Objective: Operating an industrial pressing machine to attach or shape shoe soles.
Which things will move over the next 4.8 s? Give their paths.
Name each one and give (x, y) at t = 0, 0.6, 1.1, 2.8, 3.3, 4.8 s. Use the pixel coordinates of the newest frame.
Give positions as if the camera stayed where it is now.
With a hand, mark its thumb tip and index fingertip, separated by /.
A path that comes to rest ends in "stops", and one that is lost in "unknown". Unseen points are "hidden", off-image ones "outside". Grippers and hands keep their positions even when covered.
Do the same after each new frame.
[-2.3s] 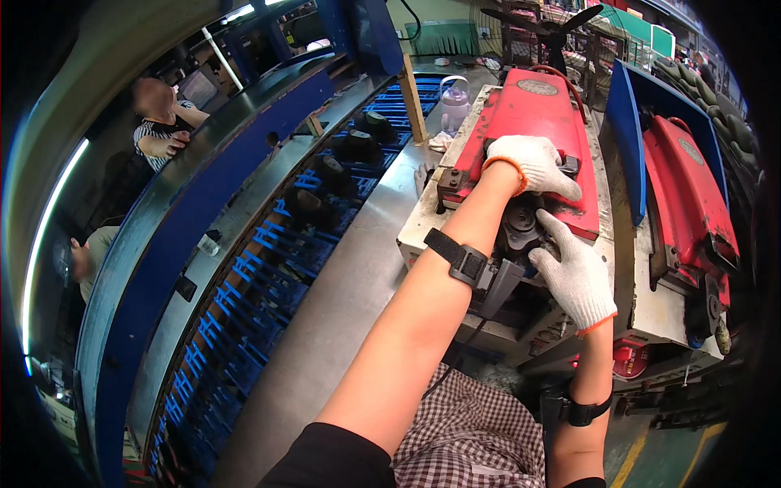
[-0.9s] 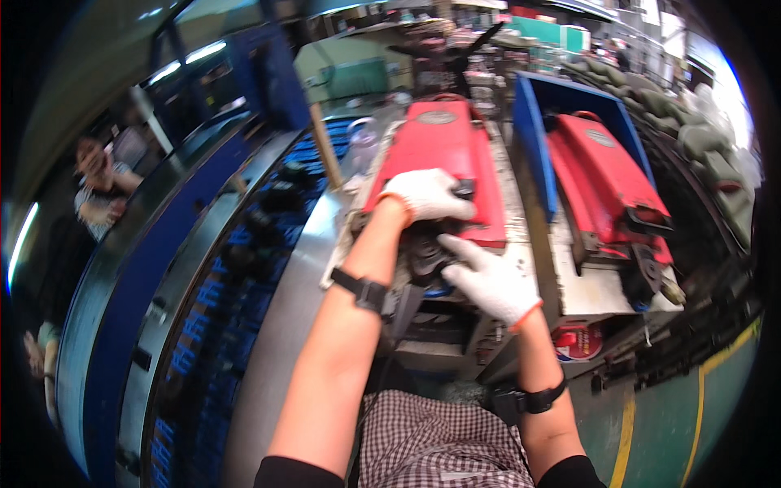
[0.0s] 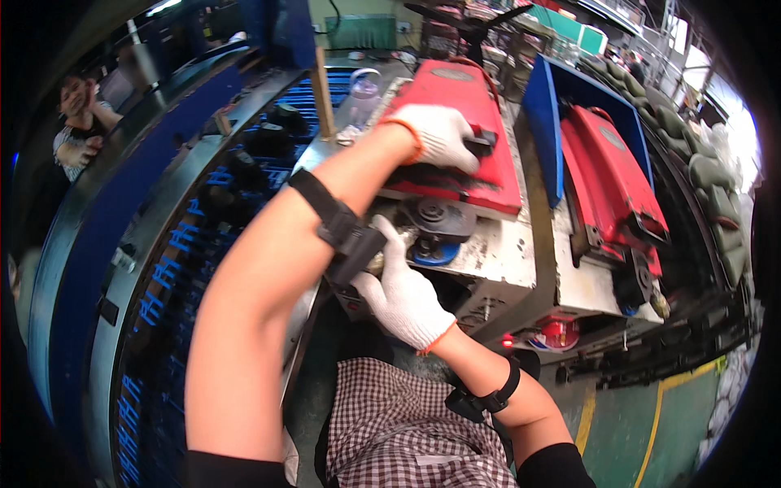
red press lid with black handle: (449, 128) (498, 48) (464, 34) stops
black-soled olive shoe: hidden (430, 141) (447, 133) (211, 214) stops
black-soled olive shoe: hidden hidden hidden (162, 334) (170, 329) (439, 130)
left hand: (473, 169)/(457, 153) (503, 51)/(497, 10) (366, 155)/(371, 149) (132, 322)/(145, 329) (142, 330)/(149, 325) outside
right hand: (356, 277)/(388, 220) (427, 143)/(451, 112) (462, 101)/(448, 112) (516, 237)/(520, 216) (502, 234)/(502, 215) (458, 163)/(462, 149)

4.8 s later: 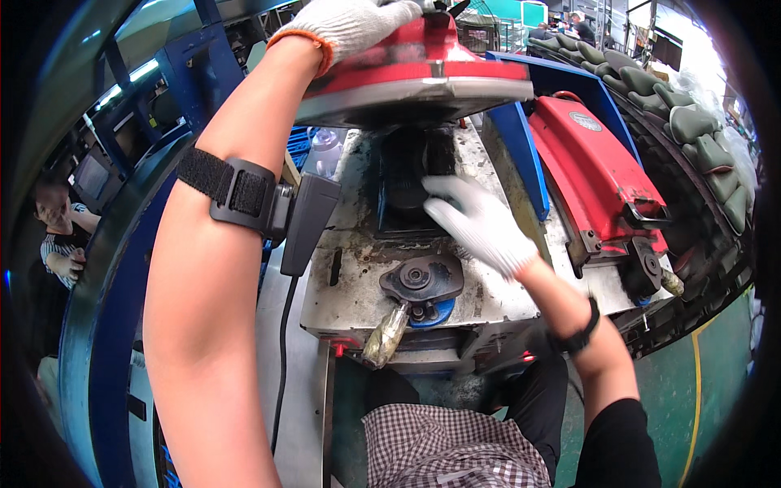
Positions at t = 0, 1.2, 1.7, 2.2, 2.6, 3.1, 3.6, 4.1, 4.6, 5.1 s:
red press lid with black handle: (409, 67) (431, 170) (419, 168) (414, 171) (407, 169) (408, 167) (406, 169) (403, 191) (403, 191) (422, 174)
cam latch with taped handle: (409, 296) (447, 283) (430, 272) (433, 267) (437, 262) (437, 269) (437, 264) (438, 265) (436, 261) (433, 277)
left hand: (421, 14)/(398, 26) (473, 230)/(443, 227) (477, 220)/(450, 227) (483, 195)/(462, 220) (476, 186)/(460, 219) (473, 186)/(454, 218) (473, 184)/(462, 214) (379, 156)/(361, 139) (403, 192)/(390, 178) (465, 229)/(432, 216)
right hand: (436, 210)/(438, 189) (513, 299)/(487, 288) (459, 294)/(457, 262) (452, 294)/(460, 255) (453, 288)/(460, 249) (447, 294)/(455, 254) (452, 289)/(459, 251) (451, 287)/(460, 248) (451, 284)/(459, 247) (470, 258)/(489, 204)

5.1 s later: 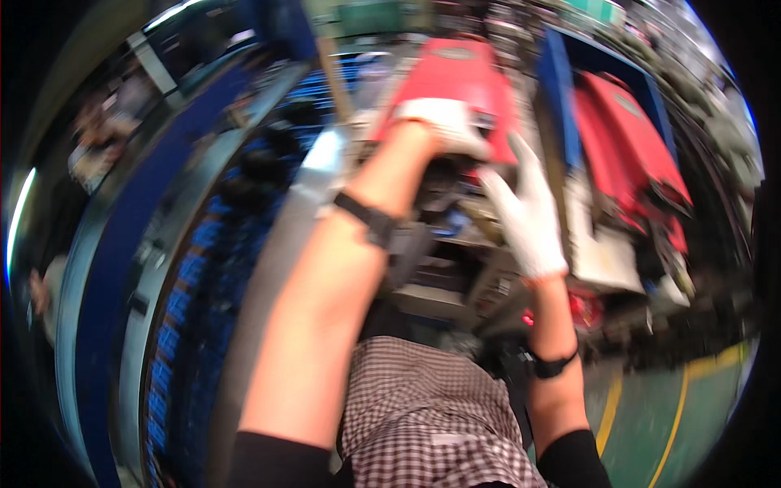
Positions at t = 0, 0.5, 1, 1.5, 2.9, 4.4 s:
red press lid with black handle: (625, 144) (625, 144) (625, 144) (625, 144) (697, 98) (642, 77)
black-soled olive shoe: hidden hidden hidden hidden (626, 157) (352, 253)
left hand: (487, 155)/(458, 141) (488, 162)/(465, 151) (485, 155)/(467, 140) (506, 130)/(480, 117) (701, 92)/(695, 71) (282, 296)/(321, 259)
right hand: (484, 173)/(511, 131) (462, 216)/(471, 181) (500, 218)/(501, 192) (685, 261)/(682, 259) (623, 177)/(639, 153) (347, 321)/(359, 253)

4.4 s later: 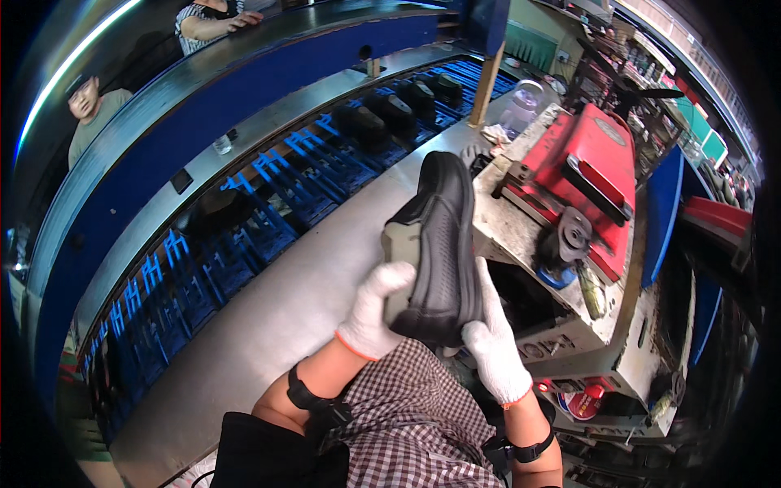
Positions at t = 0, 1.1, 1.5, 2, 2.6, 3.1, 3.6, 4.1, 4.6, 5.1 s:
red press lid with black handle: (718, 226) (718, 226) (718, 226) (718, 226) (718, 226) (734, 243) (722, 234) (680, 280) (667, 282) (661, 269)
black-soled olive shoe: (433, 250) (332, 146) stops
black-soled olive shoe: (220, 212) (220, 212) (232, 208) (289, 233) (666, 349) (690, 303) (682, 285) hidden hidden hidden
left hand: (403, 264)/(442, 247) (269, 167)/(243, 178) (220, 182)/(218, 217) (259, 254)/(278, 239) (629, 385)/(632, 279) unknown
right hand: (461, 323)/(477, 261) (626, 334)/(630, 315) (625, 331)/(628, 313) (613, 324)/(618, 308) (678, 394)/(672, 337) (679, 299)/(689, 284) (665, 309)/(683, 288) (645, 401)/(660, 379) (681, 417)/(692, 407) (696, 334)/(692, 339)

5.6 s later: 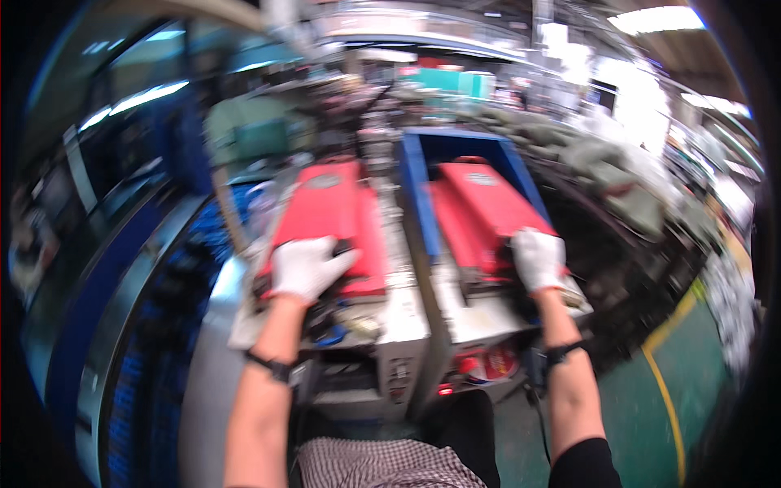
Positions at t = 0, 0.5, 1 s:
red press lid with black handle: (488, 220) (493, 212) (503, 210)
left hand: (356, 257)/(329, 259) (335, 250)/(317, 229) (163, 195)/(153, 186)
right hand: (519, 235)/(521, 245) (527, 231)/(529, 234) (533, 227)/(534, 231)

